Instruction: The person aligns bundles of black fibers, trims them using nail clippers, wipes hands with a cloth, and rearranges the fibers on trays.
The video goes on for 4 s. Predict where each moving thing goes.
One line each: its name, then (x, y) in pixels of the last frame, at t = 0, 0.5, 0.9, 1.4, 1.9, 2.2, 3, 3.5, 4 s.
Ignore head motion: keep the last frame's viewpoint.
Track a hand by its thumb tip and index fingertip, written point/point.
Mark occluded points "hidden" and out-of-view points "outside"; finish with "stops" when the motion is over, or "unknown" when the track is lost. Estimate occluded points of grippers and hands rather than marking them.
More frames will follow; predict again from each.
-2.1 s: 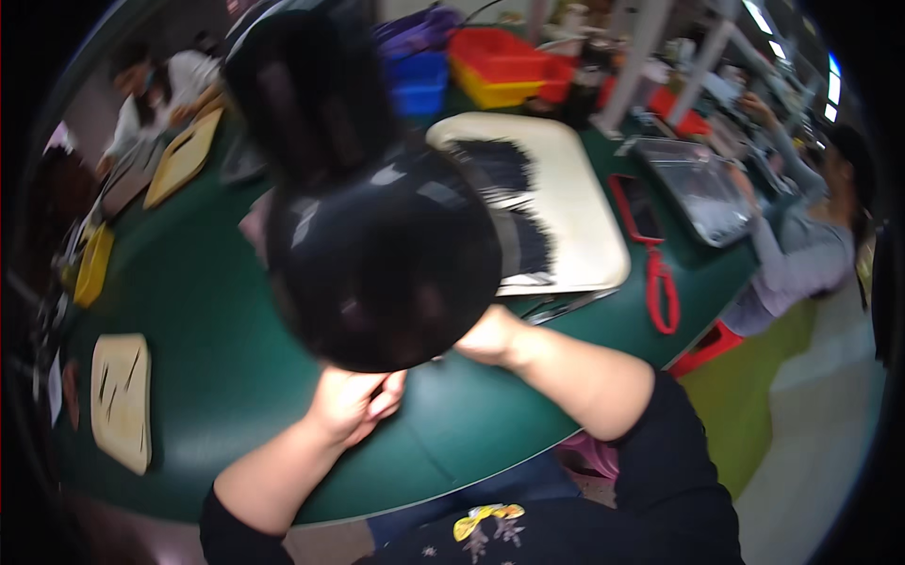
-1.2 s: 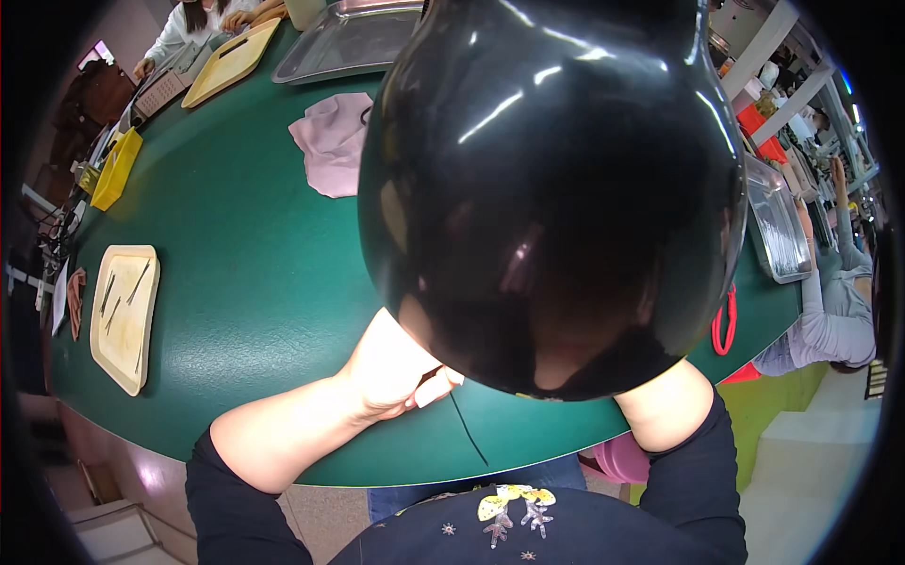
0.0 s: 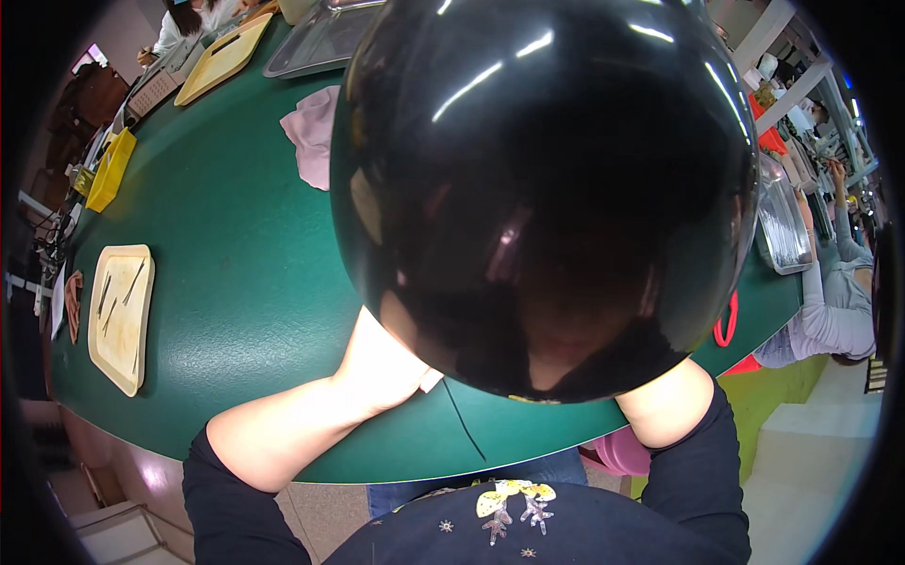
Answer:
left hand: (448, 380)/(403, 266) (439, 378)/(386, 281) (437, 379)/(391, 275) (440, 376)/(398, 280) (450, 345)/(445, 265) (442, 343)/(439, 273) (443, 328)/(433, 261) (437, 344)/(429, 270) (441, 314)/(440, 274)
right hand: (491, 309)/(494, 212) (494, 315)/(503, 206) (486, 326)/(496, 213) (476, 316)/(485, 218) (481, 290)/(488, 196) (481, 279)/(484, 193) (501, 292)/(500, 227) (508, 289)/(503, 238) (512, 288)/(506, 249)

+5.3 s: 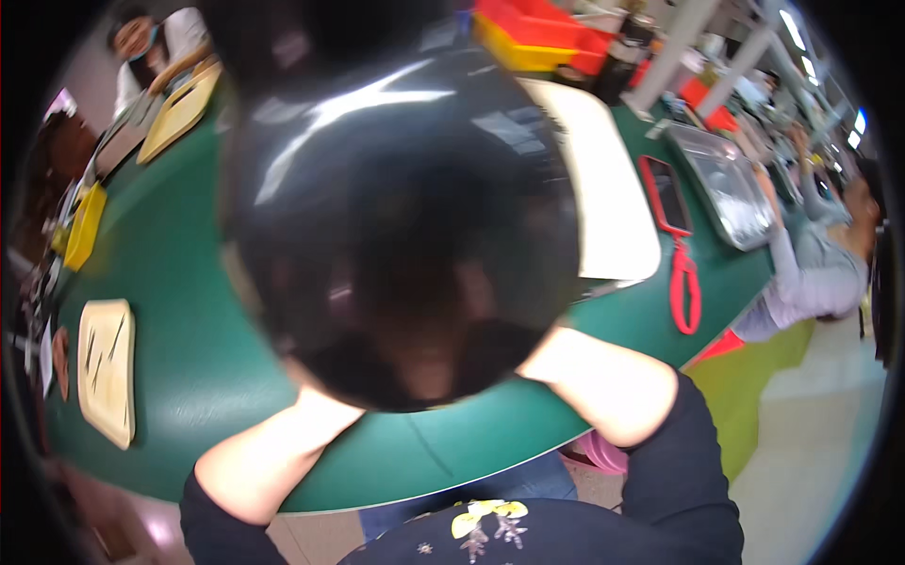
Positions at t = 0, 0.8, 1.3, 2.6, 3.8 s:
bundle of black fibers: hidden (376, 327) (318, 327) hidden (362, 398)
left hand: (384, 340)/(378, 328) (402, 335)/(413, 335) (392, 304)/(399, 307) (403, 332)/(414, 327) (399, 380)/(395, 378)
right hand: (431, 297)/(418, 292) (430, 283)/(417, 317) (369, 297)/(367, 306) (408, 333)/(393, 305) (305, 206)/(309, 183)

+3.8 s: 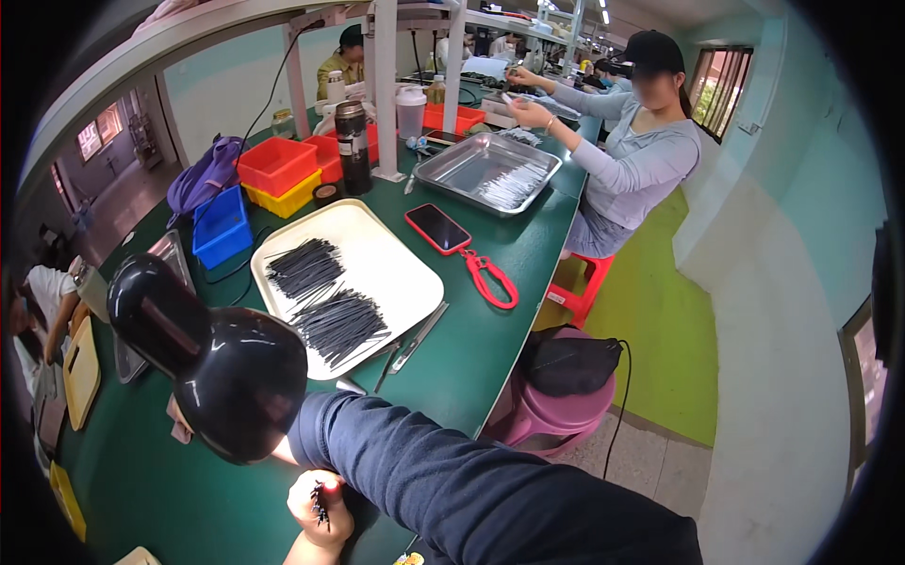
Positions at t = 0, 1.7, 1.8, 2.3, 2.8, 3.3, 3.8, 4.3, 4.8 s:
bundle of black fibers: (321, 506) hidden hidden hidden (292, 445) (306, 443) hidden hidden hidden
left hand: (333, 480)/(331, 482) (277, 439)/(292, 459) (272, 438)/(289, 459) (265, 452)/(284, 473) (303, 435)/(305, 432) (321, 437)/(324, 440) (311, 452)/(321, 460) (309, 462)/(316, 461) (304, 455)/(315, 467)
right hand: (210, 411)/(203, 394) (285, 465)/(287, 467) (286, 466)/(288, 467) (296, 461)/(294, 462) (303, 437)/(293, 427) (311, 426)/(300, 431) (319, 439)/(312, 446) (307, 447)/(301, 447) (316, 441)/(310, 448)

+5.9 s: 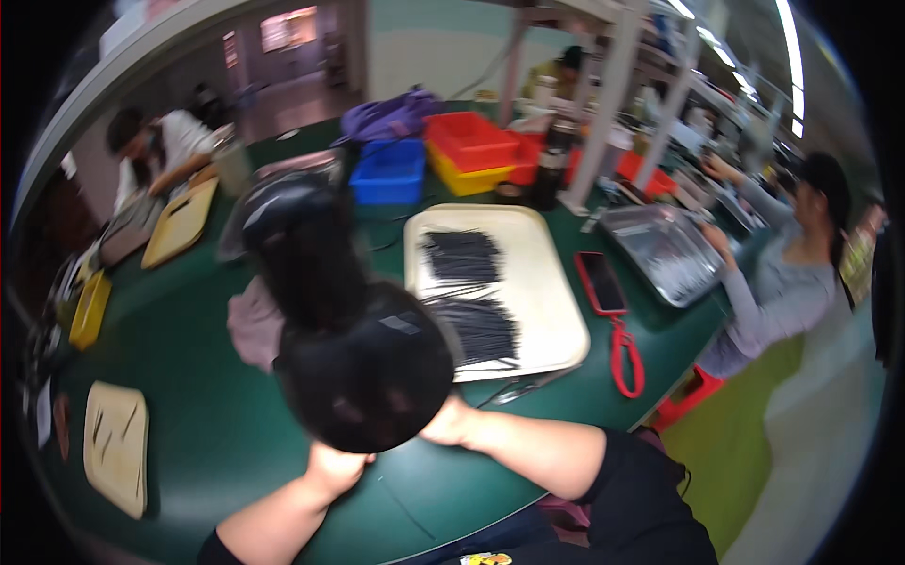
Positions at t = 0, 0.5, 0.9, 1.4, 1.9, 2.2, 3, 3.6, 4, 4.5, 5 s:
bundle of black fibers: hidden (360, 418) (357, 426) (354, 435) (345, 427) (344, 426) (348, 429) (347, 437) (349, 438) (355, 438) (343, 436)
left hand: (370, 430)/(375, 433) (396, 428)/(393, 429) (377, 449)/(375, 417) (387, 440)/(388, 435) (380, 429)/(389, 445) (380, 436)/(388, 444) (385, 435)/(382, 458) (384, 437)/(383, 460) (386, 439)/(385, 461) (394, 440)/(391, 457) (381, 434)/(383, 459)
right hand: (383, 405)/(377, 408) (405, 409)/(397, 388) (418, 390)/(409, 369) (401, 371)/(393, 356) (398, 417)/(393, 411) (404, 416)/(395, 388) (410, 413)/(406, 369) (407, 408)/(397, 360) (415, 397)/(411, 351) (401, 427)/(391, 379) (414, 403)/(403, 396)

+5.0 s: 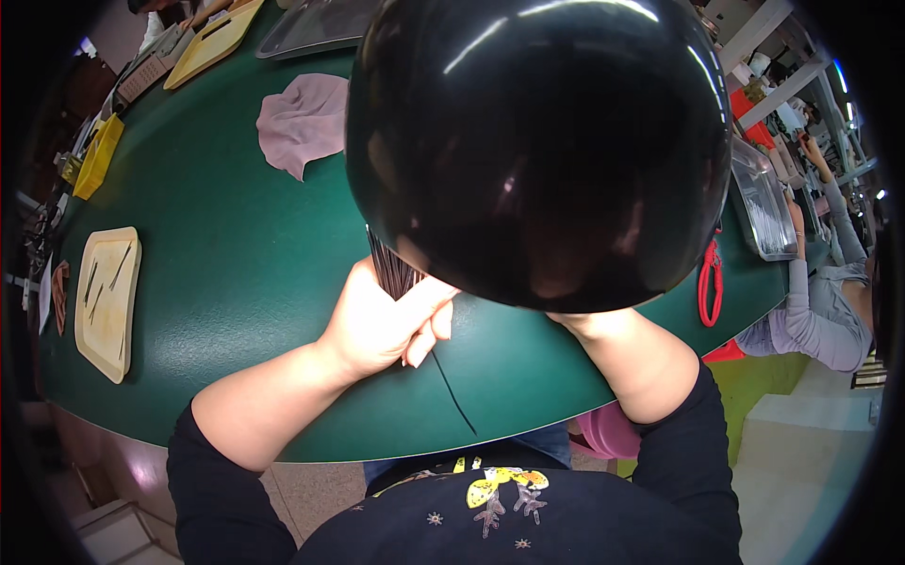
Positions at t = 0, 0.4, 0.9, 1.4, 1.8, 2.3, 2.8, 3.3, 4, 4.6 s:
bundle of black fibers: (394, 273) (406, 274) (396, 277) (395, 275) (391, 270) (401, 276) (381, 263) (362, 250) (342, 220) (367, 219)
left hand: (451, 279)/(443, 316) (461, 283)/(471, 301) (454, 284)/(446, 327) (447, 281)/(443, 332) (439, 276)/(458, 304) (441, 279)/(460, 303) (426, 279)/(448, 292) (402, 230)/(409, 258) (372, 199)/(381, 233) (395, 219)/(394, 247)
right hand: (503, 245)/(493, 231) (471, 267)/(465, 259) (515, 235)/(501, 198) (488, 284)/(477, 246) (491, 262)/(491, 218) (470, 287)/(459, 263) (456, 264)/(444, 284) (467, 229)/(461, 226) (542, 180)/(564, 166) (445, 264)/(453, 253)

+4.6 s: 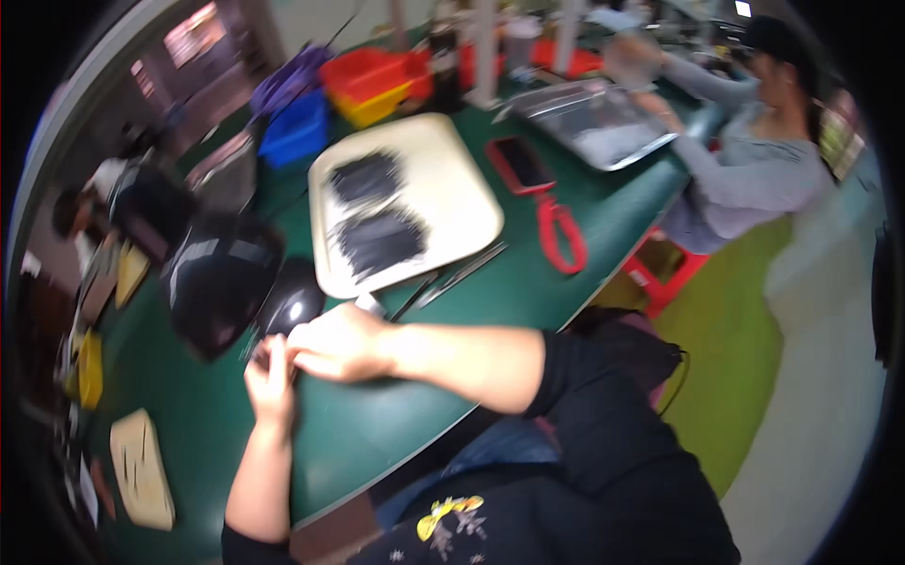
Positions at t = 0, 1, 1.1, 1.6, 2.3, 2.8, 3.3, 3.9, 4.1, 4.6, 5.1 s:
bundle of black fibers: (260, 355) (286, 336) (286, 332) (281, 350) (279, 377) (265, 370) (265, 372) (267, 374) (275, 384) (269, 376) (270, 379)
bundle of black fibers: (380, 240) (360, 228) hidden hidden hidden hidden hidden hidden hidden (294, 362) hidden
left hand: (276, 346)/(286, 364) (292, 322)/(302, 337) (294, 320)/(304, 336) (293, 335)/(307, 349) (305, 359)/(311, 357) (273, 366)/(288, 373) (316, 380)/(318, 376) (293, 371)/(307, 382) (295, 373)/(311, 388) stops
right hand: (304, 360)/(309, 350) (386, 235)/(384, 214) (388, 214)/(387, 194) (343, 216)/(347, 201) (289, 363)/(288, 354) (276, 314)/(279, 347) (291, 325)/(286, 335) (302, 343)/(290, 322) (308, 362)/(291, 332) (307, 351)/(288, 314) (308, 346)/(289, 303)

